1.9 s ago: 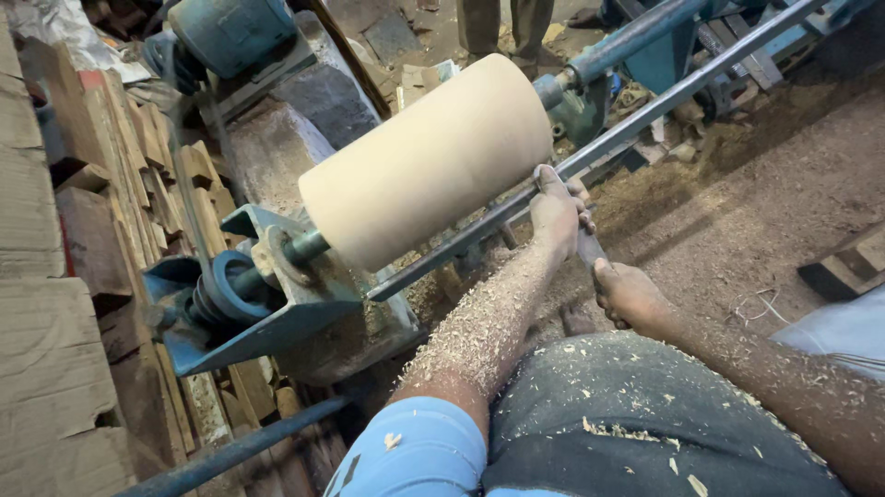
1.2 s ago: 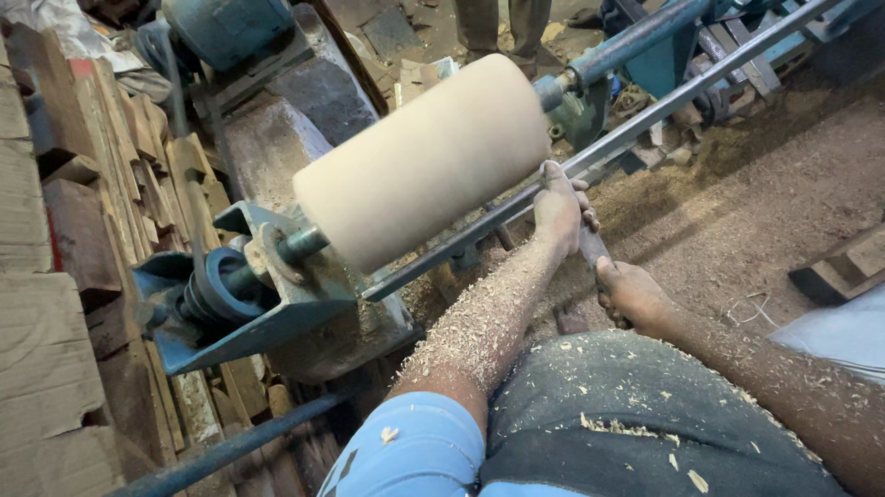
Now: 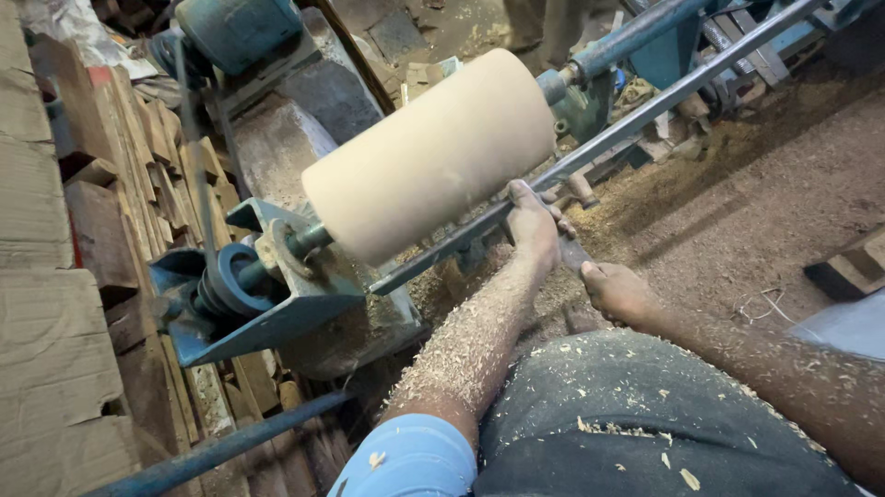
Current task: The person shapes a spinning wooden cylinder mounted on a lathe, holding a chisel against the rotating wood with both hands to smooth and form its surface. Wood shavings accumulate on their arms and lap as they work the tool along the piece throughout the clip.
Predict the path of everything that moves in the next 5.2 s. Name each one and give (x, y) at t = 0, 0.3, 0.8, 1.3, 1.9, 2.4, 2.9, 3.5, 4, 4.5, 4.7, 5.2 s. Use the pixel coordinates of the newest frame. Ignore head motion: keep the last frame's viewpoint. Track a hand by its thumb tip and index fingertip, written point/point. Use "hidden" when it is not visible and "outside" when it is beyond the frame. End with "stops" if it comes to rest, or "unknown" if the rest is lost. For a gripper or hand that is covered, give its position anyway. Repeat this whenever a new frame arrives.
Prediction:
flat metal woodturning chisel: (570, 250) (579, 245) (593, 238) (597, 237) (598, 231) (599, 235) (600, 237) (586, 243) (570, 247) (557, 252) (553, 254) (546, 257)
left hand: (511, 183)/(548, 201) (523, 175)/(560, 197) (542, 163)/(580, 186) (553, 157)/(587, 182) (557, 151)/(585, 167) (552, 160)/(590, 182) (545, 163)/(586, 184) (529, 170)/(568, 189) (508, 181)/(548, 198) (492, 191)/(532, 204) (489, 195)/(530, 205) (476, 200)/(518, 212)
right hand: (588, 266)/(594, 295) (596, 265)/(602, 296) (608, 258)/(611, 285) (607, 256)/(610, 281) (609, 252)/(610, 275) (611, 257)/(613, 281) (614, 254)/(617, 280) (600, 261)/(606, 288) (584, 263)/(593, 289) (573, 267)/(584, 293) (572, 270)/(583, 295) (562, 271)/(577, 297)

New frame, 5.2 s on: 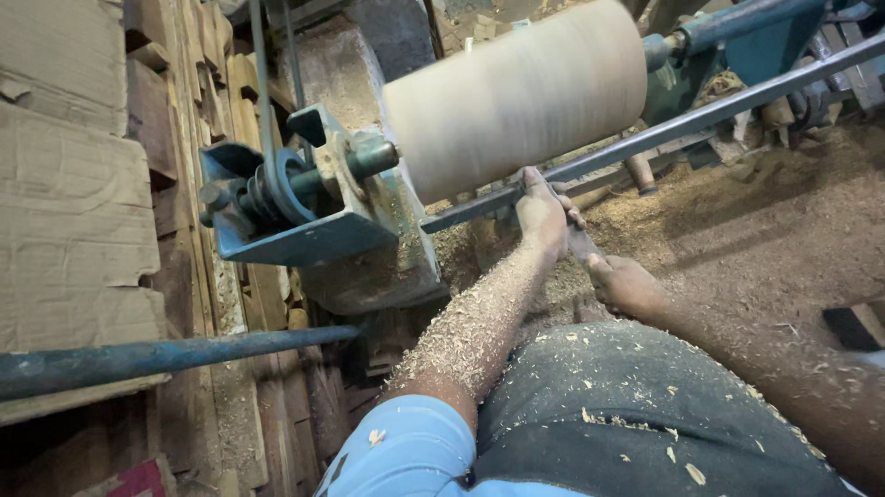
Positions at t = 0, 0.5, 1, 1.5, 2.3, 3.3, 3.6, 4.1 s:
flat metal woodturning chisel: (579, 242) (571, 244) (562, 245) (548, 248) (549, 250) (581, 243) (570, 247) (560, 248)
left hand: (524, 169)/(562, 190) (514, 173)/(551, 195) (504, 176)/(542, 196) (488, 182)/(529, 201) (484, 187)/(525, 206) (540, 163)/(573, 193) (528, 168)/(561, 198) (513, 174)/(547, 200)
right hand: (591, 259)/(599, 288) (583, 261)/(592, 288) (577, 262)/(587, 290) (564, 264)/(575, 290) (563, 268)/(574, 294) (593, 264)/(596, 287) (581, 264)/(585, 289) (572, 267)/(577, 290)

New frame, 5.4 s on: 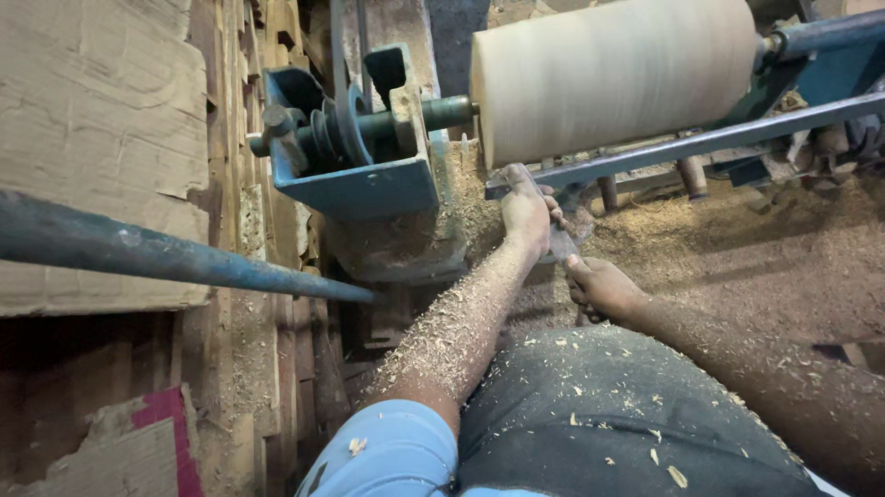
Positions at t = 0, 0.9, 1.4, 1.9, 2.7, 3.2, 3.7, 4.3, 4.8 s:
flat metal woodturning chisel: (560, 240) (546, 240) (562, 241) (578, 242) (611, 242) (597, 244) (582, 243) (563, 241) (552, 241)
left hand: (509, 164)/(547, 191) (491, 169)/(533, 193) (509, 165)/(550, 193) (534, 163)/(571, 194) (584, 154)/(610, 191) (566, 159)/(593, 194) (544, 162)/(575, 192) (515, 164)/(550, 192) (499, 167)/(539, 193)
right hand: (569, 260)/(576, 285) (556, 256)/(561, 281) (572, 256)/(576, 285) (589, 263)/(591, 289) (615, 261)/(613, 285) (605, 262)/(606, 286) (591, 260)/(592, 287) (565, 271)/(576, 278) (563, 258)/(568, 283)

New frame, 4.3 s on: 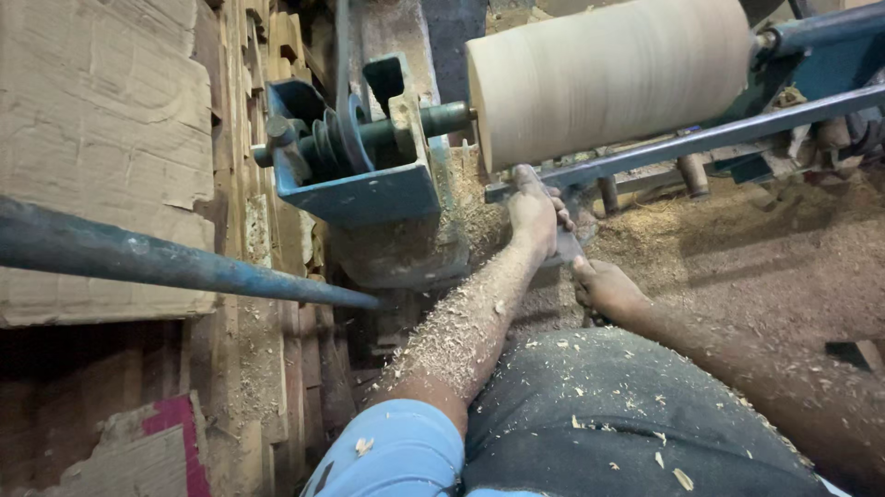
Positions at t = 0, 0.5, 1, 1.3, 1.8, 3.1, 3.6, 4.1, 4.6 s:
flat metal woodturning chisel: (566, 243) (555, 243) (541, 241) (555, 244) (569, 245) (608, 243) (623, 244) (605, 246) (593, 246)
left hand: (515, 167)/(552, 195) (500, 171)/(540, 196) (482, 173)/(525, 198) (500, 171)/(541, 197) (515, 171)/(555, 197) (571, 157)/(599, 193) (599, 155)/(623, 196) (577, 157)/(604, 193) (558, 161)/(587, 194)
right hand: (569, 272)/(580, 280) (567, 260)/(572, 285) (554, 258)/(561, 284) (565, 264)/(574, 288) (577, 263)/(580, 289) (616, 265)/(614, 290) (628, 263)/(625, 285) (614, 266)/(611, 296) (600, 264)/(601, 292)

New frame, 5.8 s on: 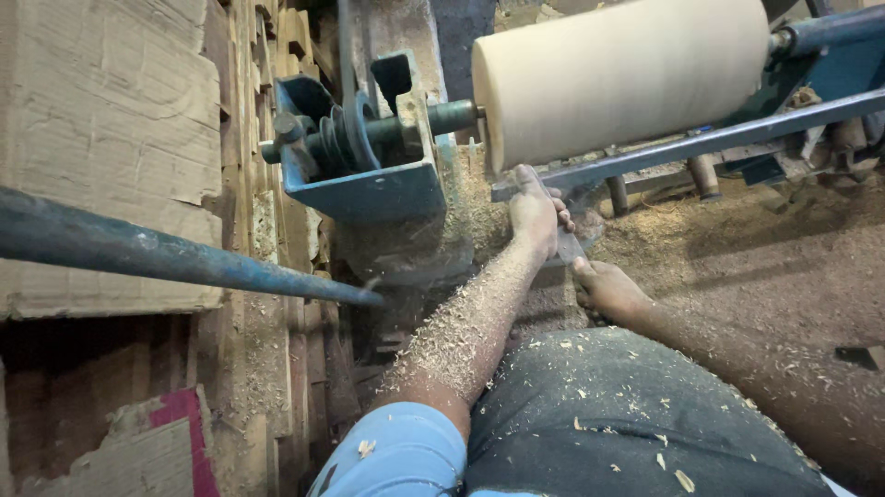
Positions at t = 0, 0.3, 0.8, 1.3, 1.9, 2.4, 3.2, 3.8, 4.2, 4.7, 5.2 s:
flat metal woodturning chisel: (567, 243) (560, 242) (549, 241) (560, 244) (577, 243) (592, 243) (619, 244) (641, 245) (627, 247) (616, 246) (605, 245)
left hand: (517, 167)/(554, 194) (508, 169)/(546, 195) (495, 169)/(534, 194) (504, 170)/(546, 196) (527, 166)/(564, 195) (552, 162)/(585, 195) (587, 158)/(612, 195) (620, 156)/(645, 195) (600, 158)/(625, 196) (587, 158)/(614, 195) (571, 157)/(604, 193)
right hand: (578, 265)/(584, 290) (572, 261)/(576, 286) (560, 257)/(567, 283) (569, 264)/(577, 288) (586, 263)/(589, 290) (603, 262)/(604, 289) (627, 265)/(625, 289) (647, 264)/(643, 290) (633, 267)/(631, 291) (624, 267)/(621, 291) (613, 264)/(616, 290)

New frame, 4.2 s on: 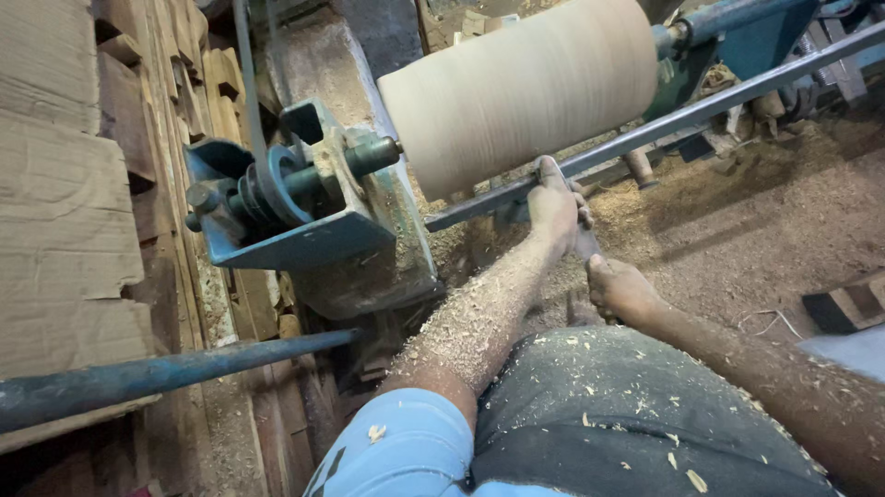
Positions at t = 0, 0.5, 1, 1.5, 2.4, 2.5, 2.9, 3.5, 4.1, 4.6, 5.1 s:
flat metal woodturning chisel: (584, 240) (573, 241) (561, 242) (550, 242) (530, 244) (526, 244) (518, 247) (504, 248) (520, 246) (531, 243) (548, 243)
left hand: (543, 158)/(573, 192) (530, 160)/(562, 192) (514, 163)/(552, 191) (498, 165)/(534, 191) (467, 175)/(508, 196) (464, 175)/(507, 197) (453, 181)/(497, 199) (435, 187)/(482, 203) (453, 185)/(499, 202) (466, 176)/(510, 196) (490, 169)/(532, 194)
right hand: (594, 258)/(595, 282) (584, 260)/(586, 285) (574, 259)/(580, 285) (561, 260)/(568, 285) (539, 260)/(550, 285) (536, 260)/(547, 285) (530, 261)/(539, 285) (517, 261)/(528, 285) (536, 261)/(543, 286) (545, 261)/(551, 285) (561, 259)/(565, 283)

